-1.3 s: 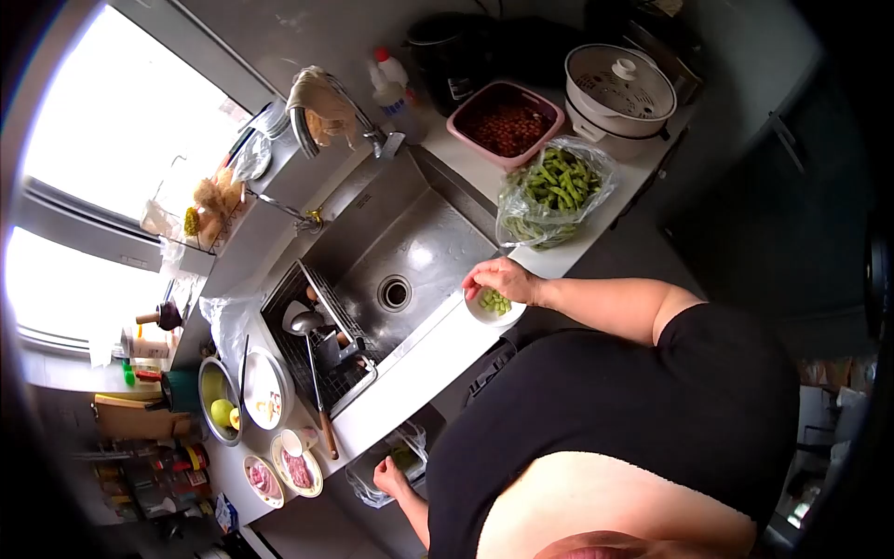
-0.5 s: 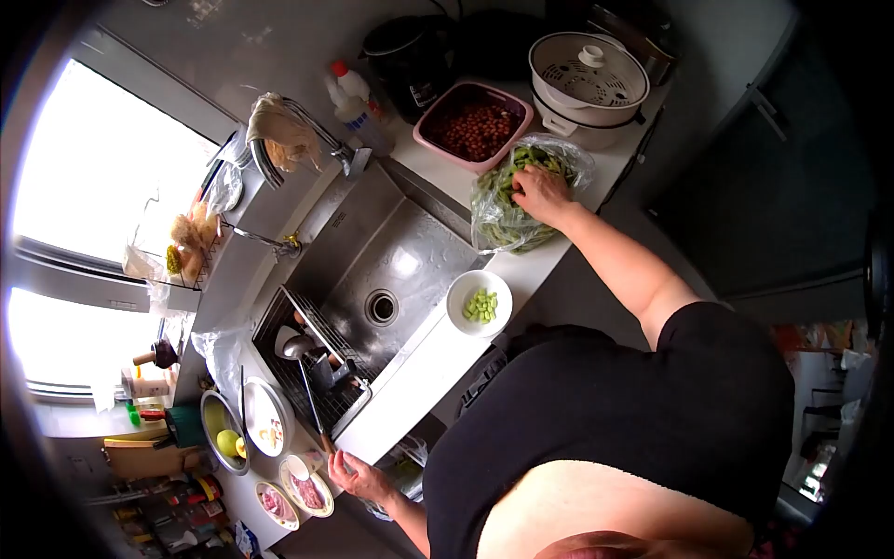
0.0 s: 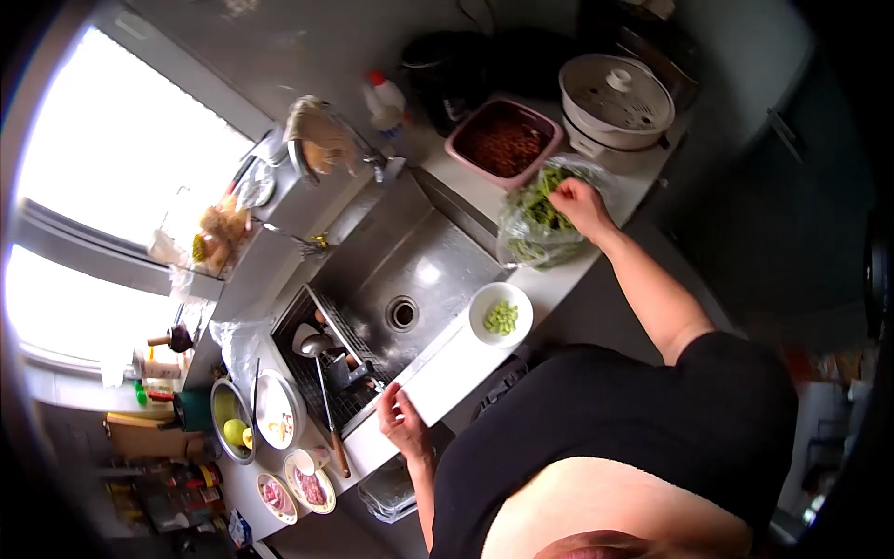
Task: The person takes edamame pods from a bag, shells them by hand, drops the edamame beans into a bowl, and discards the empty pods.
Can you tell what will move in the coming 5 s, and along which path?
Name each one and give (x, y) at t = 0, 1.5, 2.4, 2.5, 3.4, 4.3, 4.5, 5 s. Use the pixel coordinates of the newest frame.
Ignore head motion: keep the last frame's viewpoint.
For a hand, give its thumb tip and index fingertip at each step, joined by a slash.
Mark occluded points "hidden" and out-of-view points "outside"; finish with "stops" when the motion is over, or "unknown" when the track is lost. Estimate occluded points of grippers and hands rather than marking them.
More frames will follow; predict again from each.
green edamame pod: (553, 194) (421, 327) (437, 325) (446, 322) (463, 317) (470, 315) (472, 317) (476, 324)
left hand: (399, 392)/(395, 384) (429, 336)/(434, 334) (451, 333)/(448, 336) (455, 329)/(450, 333) (463, 320)/(468, 325) (471, 322)/(477, 326) (469, 324)/(477, 326) (487, 324)/(481, 324)
right hand: (550, 198)/(555, 199) (428, 334)/(437, 329) (442, 329)/(445, 321) (452, 322)/(452, 317) (470, 315)/(463, 309) (496, 310)/(497, 306) (500, 321)/(495, 309) (486, 348)/(495, 333)

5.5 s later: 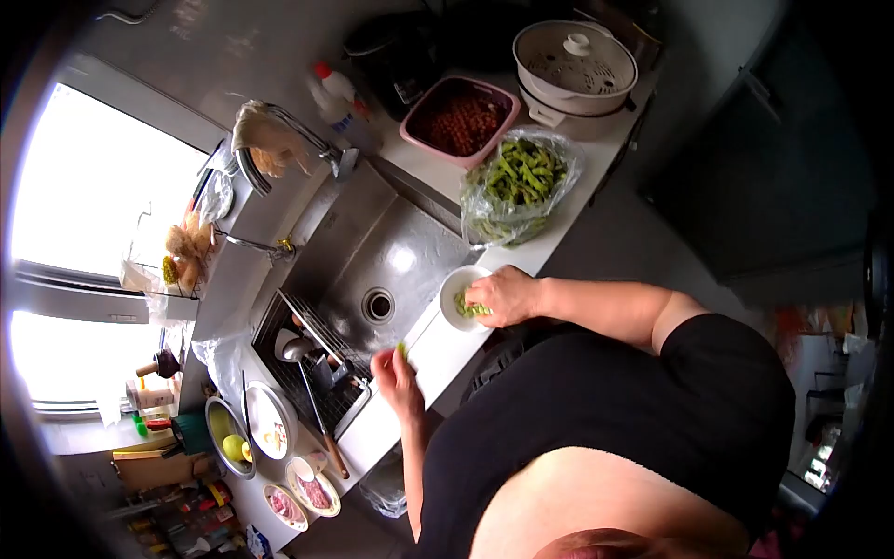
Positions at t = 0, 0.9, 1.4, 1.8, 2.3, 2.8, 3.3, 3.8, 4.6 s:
green edamame pod: hidden (489, 176) (416, 310) (397, 330) (364, 334) (372, 327) (369, 320) (376, 324) (368, 325)
left hand: (395, 350)/(398, 352) (369, 486)/(367, 485) (434, 323)/(417, 307) (413, 336)/(407, 337) (376, 339)/(377, 339) (370, 333)/(383, 326) (374, 325)/(382, 323) (378, 331)/(379, 334) (370, 326)/(383, 331)
right hand: (479, 318)/(480, 305) (501, 182)/(494, 173) (425, 318)/(424, 316) (403, 331)/(407, 329) (368, 337)/(376, 334) (372, 321)/(380, 321) (373, 317)/(378, 317) (379, 330)/(381, 320) (369, 345)/(378, 327)

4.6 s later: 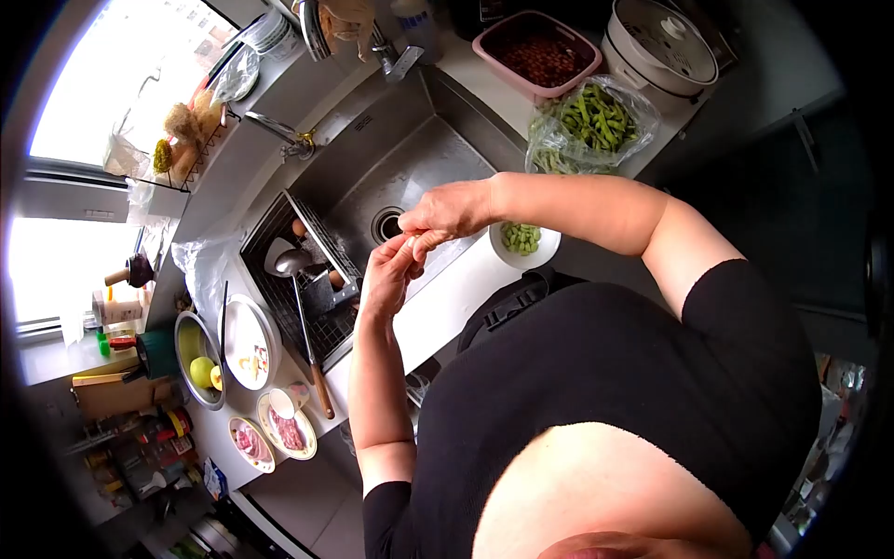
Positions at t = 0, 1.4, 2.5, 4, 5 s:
green edamame pod: (415, 235) (415, 262) (423, 250) (423, 239) (411, 240)
left hand: (415, 237)/(429, 246) (427, 274)/(430, 279) (427, 256)/(429, 251) (425, 256)/(422, 268) (395, 255)/(416, 263)
right hand: (417, 258)/(425, 239) (419, 266)/(423, 250) (413, 240)/(420, 247) (423, 250)/(422, 251) (423, 254)/(423, 251)

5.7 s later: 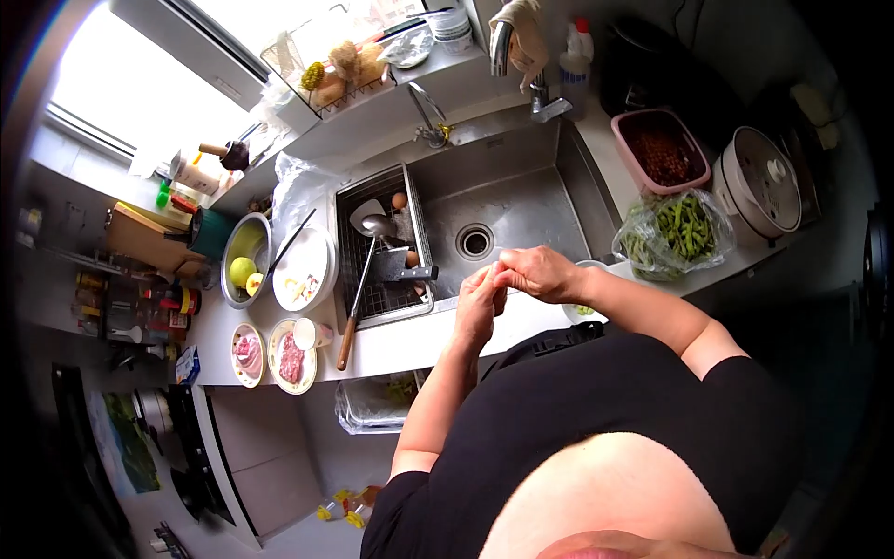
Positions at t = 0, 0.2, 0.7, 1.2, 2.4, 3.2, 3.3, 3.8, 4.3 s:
green edamame pod: (503, 265) (502, 269) (393, 353) hidden hidden hidden hidden hidden hidden
green edamame pod: hidden hidden hidden hidden hidden (542, 261) (536, 261) (522, 269) (503, 276)
left hand: (496, 264)/(501, 283) (486, 255)/(497, 274) (389, 353)/(398, 357) (375, 390)/(372, 403) (452, 315)/(450, 330) (542, 275)/(540, 258) (535, 276)/(535, 260) (522, 282)/(527, 269) (494, 283)/(507, 277)
right hand: (499, 279)/(504, 273) (499, 262)/(502, 268) (589, 256)/(578, 266) (609, 262)/(588, 274) (680, 227)/(685, 226) (549, 269)/(547, 270) (542, 271)/(542, 272) (526, 278)/(534, 279) (512, 280)/(515, 284)

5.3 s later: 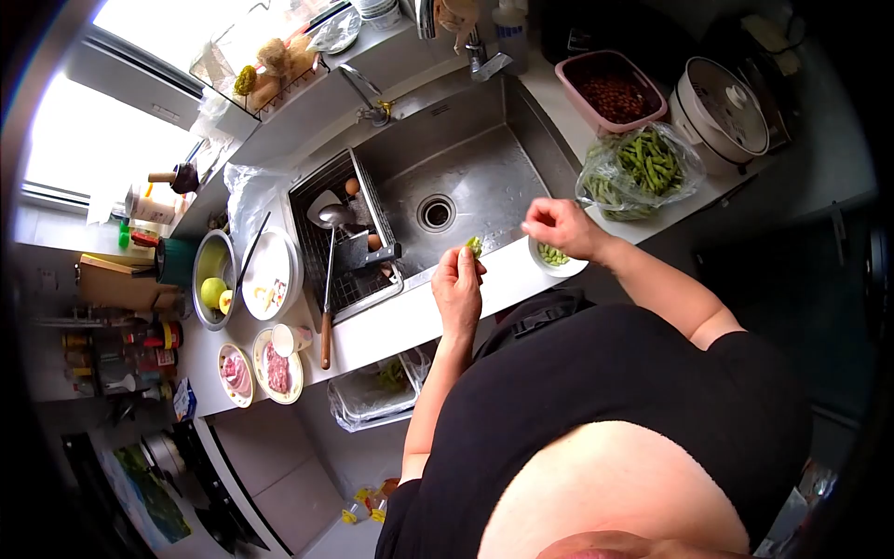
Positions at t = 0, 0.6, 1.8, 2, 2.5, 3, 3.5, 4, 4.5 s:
green edamame pod: (474, 246) (506, 246) (489, 253) (463, 269) (364, 383) hidden hidden hidden hidden
green edamame pod: hidden hidden hidden hidden hidden hidden (517, 214) (475, 228) (470, 232)
left hand: (467, 248)/(477, 255) (509, 248)/(509, 251) (484, 256)/(492, 260) (460, 277)/(465, 271) (370, 392)/(358, 388) (386, 342)/(377, 332) (525, 228)/(516, 210) (486, 241)/(480, 234) (482, 243)/(482, 238)
right hand: (526, 228)/(534, 230) (520, 248)/(519, 241) (501, 233)/(499, 252) (527, 226)/(528, 236) (630, 171)/(631, 170) (646, 158)/(654, 156) (520, 224)/(520, 221) (483, 235)/(486, 234) (472, 240)/(482, 235)

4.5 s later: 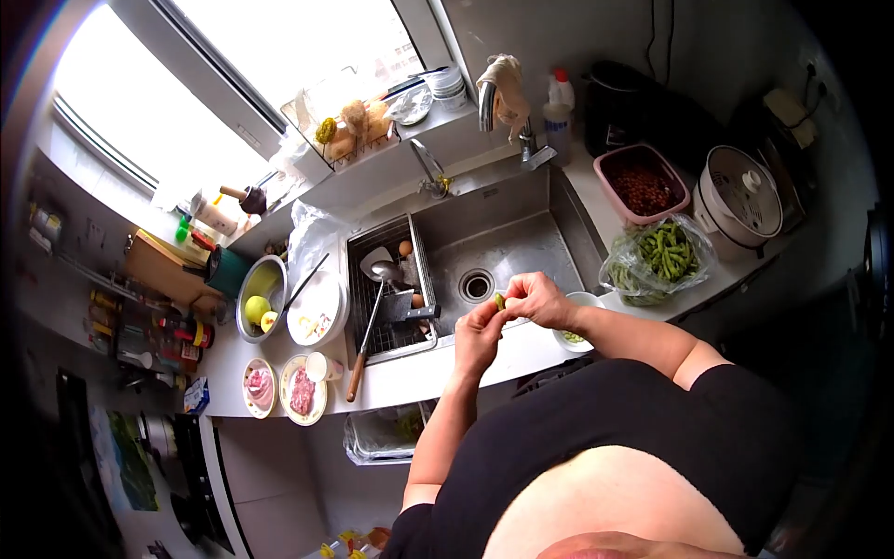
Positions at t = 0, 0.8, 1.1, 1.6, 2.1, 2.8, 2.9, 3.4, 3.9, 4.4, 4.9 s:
green edamame pod: (500, 300) (504, 302) (510, 312) (497, 323) (496, 327) (496, 333) (498, 331) (387, 426) hidden hidden hidden
green edamame pod: hidden hidden hidden hidden hidden hidden hidden hidden hidden (673, 235) (593, 269)
left hand: (509, 310)/(510, 307) (505, 307)/(511, 305) (511, 317)/(516, 319) (502, 322)/(497, 318) (504, 326)/(500, 329) (494, 323)/(493, 319) (492, 320)/(490, 315) (382, 426)/(377, 422) (375, 417)/(371, 415) (423, 363)/(426, 354) (586, 272)/(591, 269)
right hand: (501, 307)/(510, 304) (511, 302)/(510, 292) (514, 311)/(514, 305) (492, 312)/(501, 309) (499, 350)/(507, 333) (500, 333)/(504, 323) (499, 318)/(504, 316) (574, 306)/(569, 316) (659, 237)/(661, 237) (668, 240)/(676, 238) (600, 279)/(603, 277)

